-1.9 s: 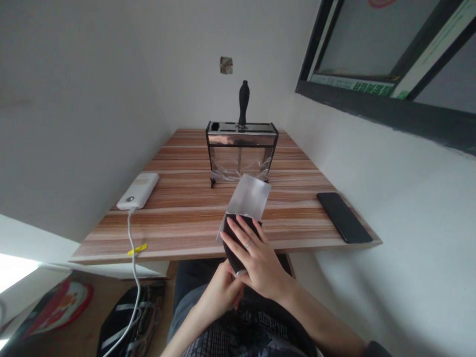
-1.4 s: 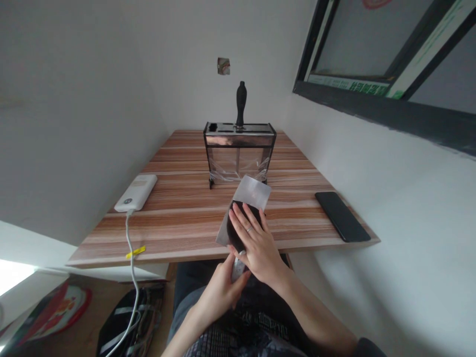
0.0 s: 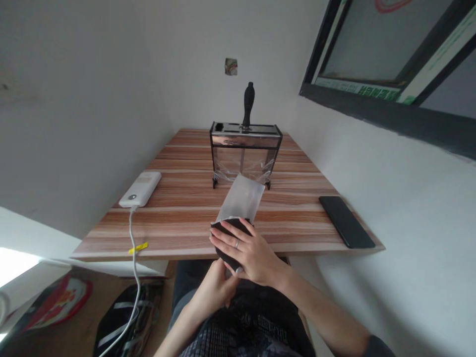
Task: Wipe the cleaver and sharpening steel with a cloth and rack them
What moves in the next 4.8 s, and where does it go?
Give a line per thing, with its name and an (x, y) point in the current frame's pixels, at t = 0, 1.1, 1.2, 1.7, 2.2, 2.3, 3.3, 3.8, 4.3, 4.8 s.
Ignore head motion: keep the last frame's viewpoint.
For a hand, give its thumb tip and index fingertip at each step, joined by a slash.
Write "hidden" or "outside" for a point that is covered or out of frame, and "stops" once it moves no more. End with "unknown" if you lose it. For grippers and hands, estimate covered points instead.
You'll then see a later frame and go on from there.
steel cleaver: (239, 212) (242, 220) (241, 222) (239, 213) (238, 213) (239, 213) (245, 221) (241, 218) (241, 214) (241, 218)
black cloth: (231, 243) (257, 199) (254, 206) (232, 242) (229, 250) (230, 248) (262, 196) (241, 230) (231, 248) (240, 230)
left hand: (243, 271)/(234, 276) (250, 276)/(247, 274) (250, 275)/(246, 275) (244, 274)/(238, 277) (238, 273)/(238, 263) (239, 273)/(239, 270) (251, 280)/(246, 277) (247, 274)/(245, 269) (242, 279)/(237, 283) (246, 273)/(245, 267)
right hand: (226, 262)/(210, 240) (247, 213)/(241, 189) (244, 219)/(237, 195) (226, 262)/(211, 237) (227, 272)/(208, 253) (227, 266)/(209, 247) (250, 209)/(249, 184) (233, 247)/(222, 221) (224, 272)/(210, 246) (230, 248)/(220, 222)

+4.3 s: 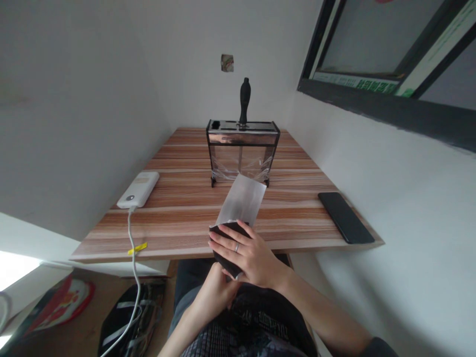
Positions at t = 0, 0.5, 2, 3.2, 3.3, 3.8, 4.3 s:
black cloth: (230, 247) (238, 228) (236, 238) (248, 212) (253, 205) (257, 202) (236, 239)
left hand: (242, 277)/(237, 281) (245, 271)/(245, 265) (245, 273)/(241, 274) (248, 273)/(244, 271) (248, 274)/(244, 272) (250, 275)/(246, 273) (245, 273)/(241, 275)
right hand: (224, 271)/(209, 245) (229, 247)/(218, 221) (226, 258)/(215, 233) (238, 229)/(229, 207) (242, 220)/(234, 198) (244, 216)/(239, 195) (226, 259)/(215, 233)

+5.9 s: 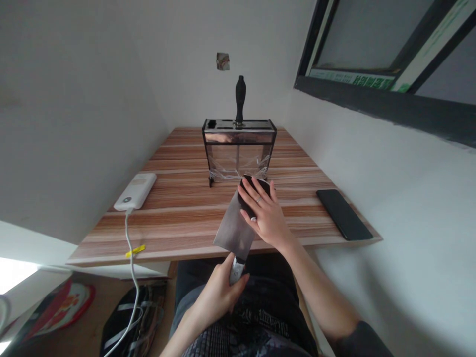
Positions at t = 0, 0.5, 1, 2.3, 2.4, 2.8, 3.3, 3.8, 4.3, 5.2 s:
black cloth: (254, 195) (231, 237) (229, 245) (244, 211) (239, 222) (232, 246) (235, 235) (256, 196) (243, 221) (248, 209)
left hand: (248, 274)/(242, 274) (242, 273)/(239, 276) (239, 277)/(235, 286) (247, 273)/(243, 271) (246, 272)/(243, 268) (242, 278)/(238, 289) (243, 272)/(242, 272) stops
right hand: (242, 211)/(237, 188) (222, 259)/(210, 233) (221, 268)/(207, 243) (233, 228)/(225, 204) (228, 237)/(220, 213) (221, 267)/(209, 241) (226, 255)/(213, 231) (246, 208)/(239, 188) (233, 237)/(223, 213) (239, 224)/(229, 202)

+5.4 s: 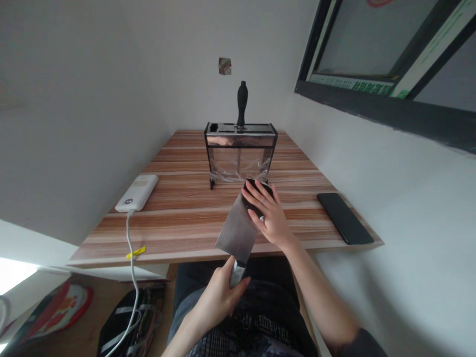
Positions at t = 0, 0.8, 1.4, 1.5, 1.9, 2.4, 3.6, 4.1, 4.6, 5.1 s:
steel cleaver: (242, 220) (215, 207) (246, 195) (253, 193) (266, 185) (302, 197) (269, 222) (261, 220) (257, 220) (256, 223)
black cloth: (257, 198) (244, 219) (245, 230) (250, 230) (250, 230) (250, 230) (201, 203) (257, 236) (259, 240) (253, 228)
left hand: (249, 277)/(244, 277) (221, 251)/(220, 257) (220, 232)/(221, 222) (226, 230)/(226, 219) (251, 235)/(236, 208) (278, 265)/(269, 223) (206, 211)/(196, 201) (248, 252)/(268, 242) (261, 259)/(280, 243) (252, 245)/(272, 225)
right hand: (248, 210)/(240, 191) (254, 207)/(245, 199) (246, 234)/(241, 219) (236, 247)/(233, 227) (242, 224)/(236, 210) (273, 228)/(259, 229) (254, 268)/(251, 258) (253, 273)/(258, 264) (253, 277)/(255, 266) (248, 273)/(257, 267)

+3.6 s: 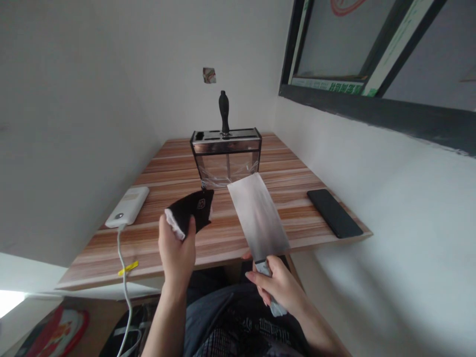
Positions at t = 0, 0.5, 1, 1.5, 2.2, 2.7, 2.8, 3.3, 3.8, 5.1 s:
steel cleaver: (260, 224) (252, 223) (249, 223) (248, 225) (249, 223) (249, 223) (251, 221) (247, 223) stops
black cloth: (190, 211) (248, 239) (251, 243) (245, 231) (223, 201) (222, 203) (223, 208) (218, 202) (223, 210) (229, 208)
left hand: (196, 219)/(185, 210) (241, 256)/(259, 244) (254, 262)/(271, 243) (245, 249)/(263, 226) (224, 216)/(241, 192) (222, 218)/(241, 199) (223, 222)/(242, 202) (212, 220)/(232, 190) (219, 231)/(245, 207) (209, 219)/(224, 215)
right hand: (247, 272)/(245, 261) (246, 277)/(252, 267) (247, 280)/(249, 269) (242, 277)/(251, 270) (242, 276)/(242, 268) (242, 273)/(242, 264) (243, 271)/(242, 263) (240, 273)/(240, 264) (238, 271)/(238, 264) (243, 278)/(240, 267)

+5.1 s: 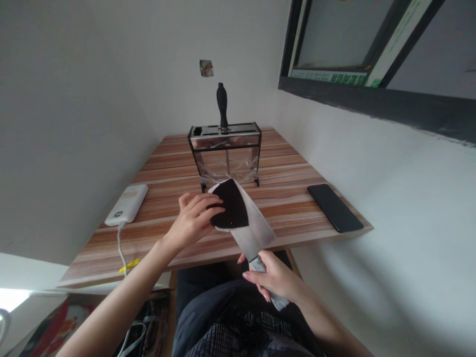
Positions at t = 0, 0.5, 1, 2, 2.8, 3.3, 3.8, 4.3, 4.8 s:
steel cleaver: (247, 221) (248, 221) (244, 223) (247, 225) (234, 218) (237, 214) (242, 219) (242, 216) (235, 211)
black cloth: (228, 204) (226, 194) (240, 214) (244, 232) (246, 238) (251, 233) (223, 197) (234, 197) (256, 233)
left hand: (209, 216)/(223, 211) (221, 203)/(227, 197) (244, 237)/(251, 214) (232, 254)/(259, 234) (243, 273)/(261, 236) (257, 272)/(268, 234) (236, 218)/(235, 191) (249, 214)/(247, 188) (269, 264)/(273, 229)
right hand: (243, 274)/(241, 263) (241, 272)/(239, 261) (242, 274)/(239, 263) (250, 276)/(258, 270) (252, 273)/(252, 268) (247, 276)/(251, 270) (242, 276)/(243, 266) (244, 272)/(243, 263) (248, 274)/(252, 275)

